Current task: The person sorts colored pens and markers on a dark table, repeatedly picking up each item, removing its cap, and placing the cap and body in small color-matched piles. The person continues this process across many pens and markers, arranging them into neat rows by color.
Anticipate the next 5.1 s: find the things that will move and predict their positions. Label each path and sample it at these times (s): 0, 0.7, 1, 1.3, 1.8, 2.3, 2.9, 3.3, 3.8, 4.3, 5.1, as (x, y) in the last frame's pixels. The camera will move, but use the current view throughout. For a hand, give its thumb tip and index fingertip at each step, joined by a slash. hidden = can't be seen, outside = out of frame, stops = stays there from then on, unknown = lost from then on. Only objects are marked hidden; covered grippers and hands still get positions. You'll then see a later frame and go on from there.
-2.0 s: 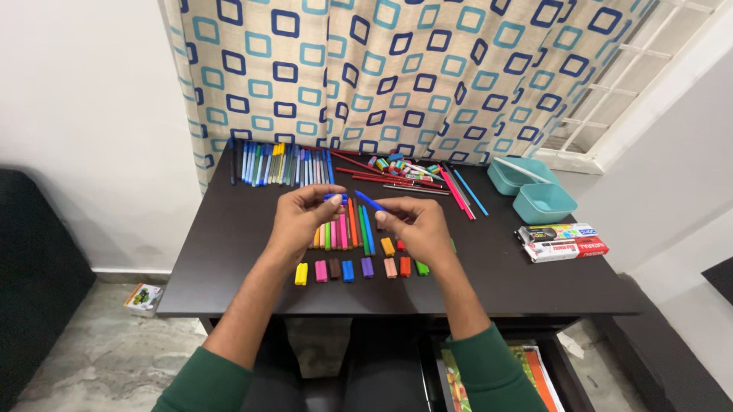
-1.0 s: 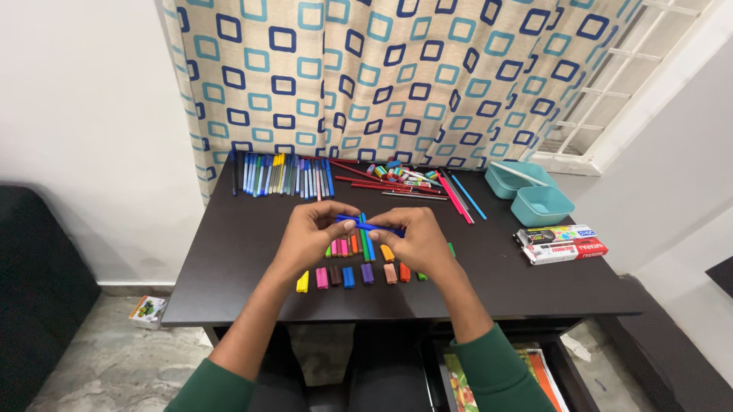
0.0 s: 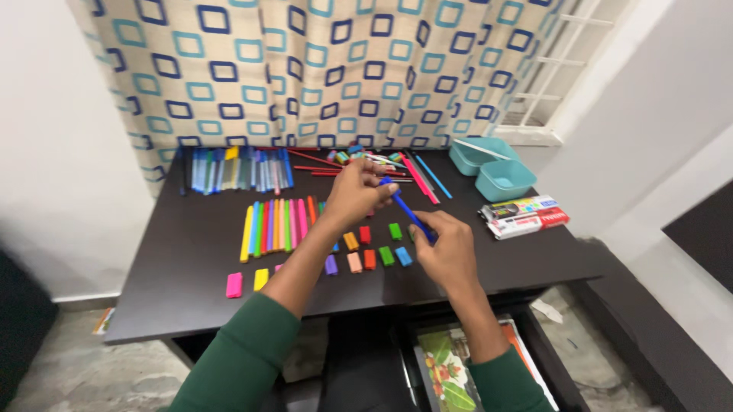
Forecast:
dark blue pen body: (411, 214) (451, 234) (449, 238) (448, 237) (446, 247) stops
dark blue pen cap: (388, 184) (444, 211) (441, 216) (441, 216) (437, 224) stops
yellow pen body: (246, 233) (246, 233) (246, 233) (246, 233) (246, 233) (246, 233) (246, 233) (246, 233) (228, 236) (248, 219) (315, 232)
left hand: (392, 188)/(382, 174) (446, 217)/(438, 206) (441, 222)/(435, 211) (441, 223)/(435, 211) (435, 206)/(429, 192) (361, 205)/(355, 189) (237, 228)/(230, 218) (239, 243)/(226, 242) (233, 242)/(221, 243) (243, 230)/(234, 228) (260, 282)/(248, 271)
right hand: (411, 227)/(415, 214) (450, 249)/(457, 241) (447, 248)/(454, 241) (447, 248)/(455, 242) (448, 239)/(462, 228) (407, 214)/(412, 201) (318, 219)/(320, 210) (262, 224)/(267, 218) (241, 233)/(246, 227) (238, 203)/(251, 220) (303, 220)/(308, 230)

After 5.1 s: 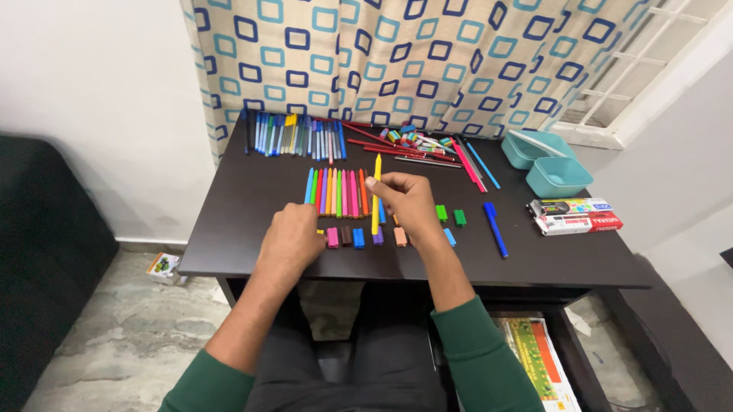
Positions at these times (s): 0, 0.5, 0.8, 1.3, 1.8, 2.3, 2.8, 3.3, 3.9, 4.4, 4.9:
yellow pen body: (376, 196) (380, 189) (384, 183) (390, 160) (390, 141) (396, 151) (399, 159) (421, 171) (509, 207) (516, 227) (517, 231)
yellow pen cap: (320, 232) (330, 188) (337, 159) (346, 123) (348, 128) (358, 143) (382, 152) (408, 164) (487, 180) (503, 201) (505, 211)
left hand: (319, 235)/(309, 224) (319, 209)/(309, 202) (323, 159)/(334, 136) (332, 118)/(346, 123) (347, 131)/(346, 123) (355, 149)/(356, 135) (378, 153)/(378, 147) (406, 160)/(406, 158) (498, 165)/(480, 177) (509, 199)/(503, 194) (487, 208)/(485, 195)
right hand: (368, 181)/(371, 193) (372, 175)/(373, 185) (375, 168)/(375, 177) (387, 159)/(376, 158) (398, 153)/(398, 139) (396, 158)/(391, 142) (404, 165)/(400, 153) (423, 174)/(420, 166) (513, 223)/(518, 206) (524, 245)/(530, 239) (521, 241)/(528, 240)

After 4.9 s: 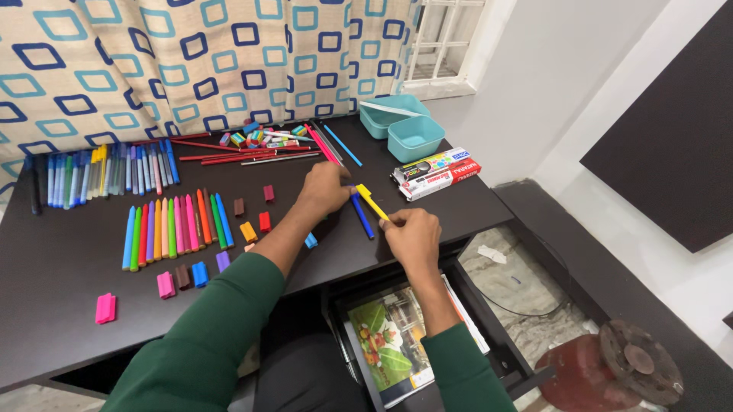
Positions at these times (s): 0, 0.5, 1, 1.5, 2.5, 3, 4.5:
medium blue pen body: (225, 220) (225, 220) (225, 220) (225, 220) (225, 218) (224, 209) (273, 213)
left hand: (352, 191)/(348, 177) (355, 198)/(349, 184) (316, 157)/(308, 147) (111, 220)/(100, 195) (68, 256)/(49, 232) (74, 257)/(57, 232) (192, 297)/(186, 271)
right hand: (382, 219)/(391, 214) (379, 219)/(383, 217) (378, 195)/(385, 192) (244, 201)/(246, 195) (226, 212)/(239, 201) (217, 210)/(238, 209) (285, 225)/(288, 229)

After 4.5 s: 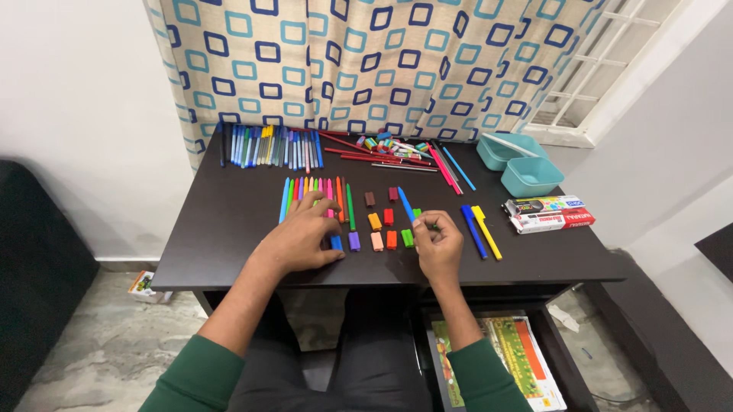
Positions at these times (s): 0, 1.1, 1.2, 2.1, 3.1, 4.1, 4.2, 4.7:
medium blue pen body: (409, 209) (396, 202) (391, 204) (402, 191) (389, 190) (406, 204) (418, 203) (485, 201)
medium blue pen cap: (337, 244) (335, 183) (335, 183) (345, 195) (333, 177) (372, 192) (387, 194) (461, 183)
left hand: (337, 259)/(337, 237) (321, 170)/(341, 181) (321, 170)/(341, 180) (346, 182)/(350, 180) (343, 181)/(343, 171) (387, 194)/(387, 189) (381, 177)/(388, 186) (401, 171)/(408, 180)
right hand: (417, 222)/(418, 226) (400, 209)/(397, 200) (395, 208)/(391, 198) (406, 196)/(402, 185) (395, 195)/(393, 189) (411, 204)/(404, 200) (420, 203)/(414, 196) (491, 209)/(489, 196)

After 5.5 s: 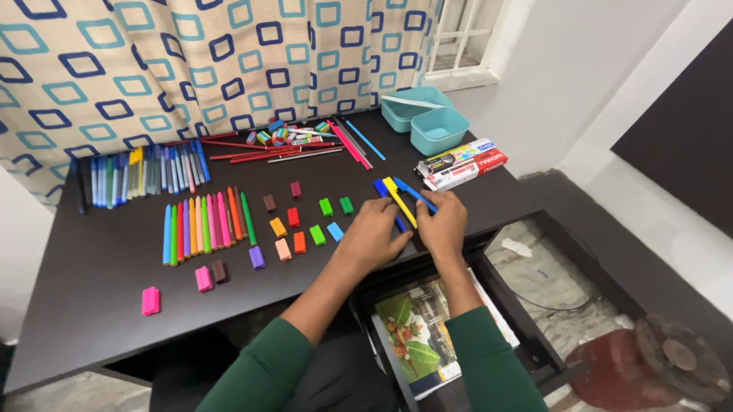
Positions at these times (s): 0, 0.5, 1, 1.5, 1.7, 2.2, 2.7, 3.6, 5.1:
medium blue pen body: (421, 200) (416, 201) (413, 200) (409, 202) (412, 212) stops
left hand: (408, 236)/(396, 208) (410, 238)/(400, 214) (409, 236)/(398, 214) (409, 238)/(398, 215) (408, 238)/(398, 215) (410, 238)/(395, 205) (411, 241)/(394, 206) (411, 238)/(393, 205) (181, 218)/(181, 211)
right hand: (420, 201)/(424, 190) (417, 205)/(422, 198) (419, 198)/(423, 197) (418, 197)/(423, 199) (416, 202)/(422, 198) (420, 201)/(427, 196) (428, 201)/(433, 199) (429, 200)/(430, 199) (252, 231)/(266, 224)

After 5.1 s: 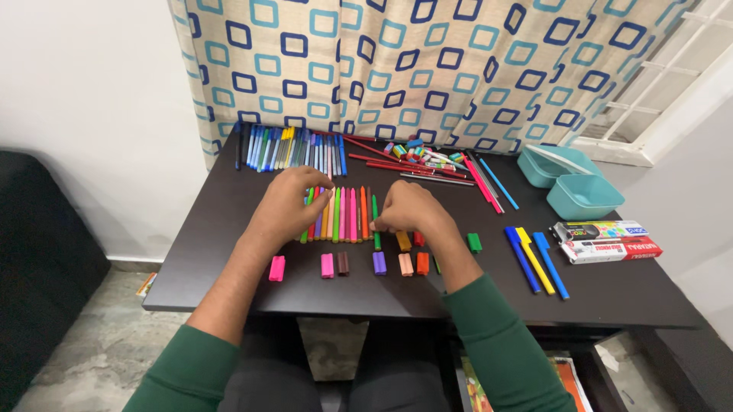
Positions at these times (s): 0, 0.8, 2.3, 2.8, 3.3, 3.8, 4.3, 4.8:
dark green pen body: (376, 222) (388, 214) (468, 188) (423, 202) (411, 206) (408, 209) (404, 216) (406, 215)
dark green pen cap: (474, 243) hidden (367, 177) (358, 184) (365, 190) (367, 192) (379, 205) (383, 205)
left hand: (329, 195)/(329, 189) (357, 187)/(356, 173) (371, 186)/(358, 173) (352, 184)/(345, 183) (357, 190)/(351, 189) (361, 194)/(353, 190) (373, 206)/(360, 205) (378, 206)/(366, 208)
right hand: (376, 229)/(389, 227) (385, 216)/(393, 222) (469, 205)/(475, 196) (428, 213)/(431, 200) (421, 219)/(422, 206) (420, 220)/(420, 208) (422, 225)/(417, 214) (422, 225)/(422, 217)

